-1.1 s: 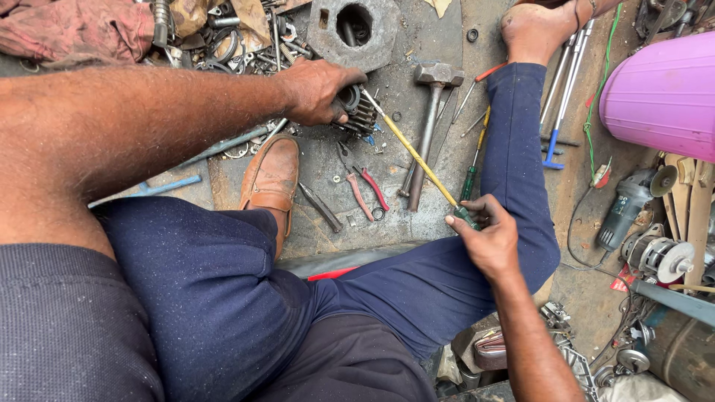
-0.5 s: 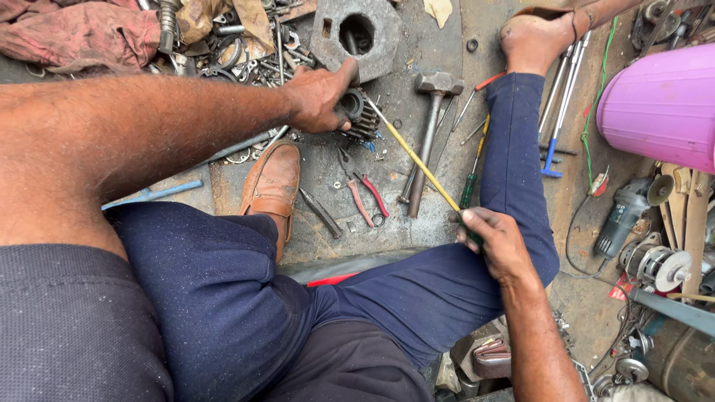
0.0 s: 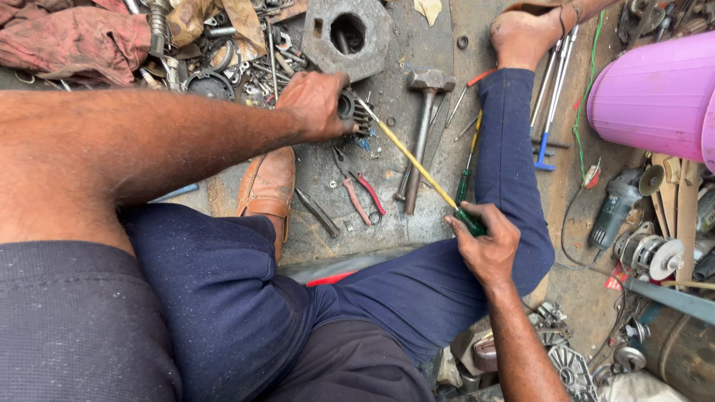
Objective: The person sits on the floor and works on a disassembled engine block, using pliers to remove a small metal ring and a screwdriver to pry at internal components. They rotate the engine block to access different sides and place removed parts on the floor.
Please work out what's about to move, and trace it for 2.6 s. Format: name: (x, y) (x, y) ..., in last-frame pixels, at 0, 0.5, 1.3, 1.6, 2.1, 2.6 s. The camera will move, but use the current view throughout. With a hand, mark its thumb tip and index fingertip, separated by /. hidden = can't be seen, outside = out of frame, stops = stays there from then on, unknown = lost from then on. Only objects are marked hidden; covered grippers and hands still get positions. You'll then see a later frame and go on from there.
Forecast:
finned metal engine block: (352, 113) (340, 111) (335, 95) (331, 110) (330, 116) (334, 117)
long yellow screwdriver with green handle: (421, 170) (401, 163) (401, 148) (405, 148) (392, 172) (396, 173)
left hand: (352, 125)/(336, 96) (325, 112)/(315, 91) (347, 113)/(329, 69) (333, 110)/(328, 75) (330, 118)/(329, 88) (333, 123)/(334, 92)
right hand: (449, 215)/(464, 204) (447, 214)/(440, 211) (440, 194)/(432, 202) (446, 193)/(444, 193) (428, 226)/(433, 216) (421, 233)/(432, 223)

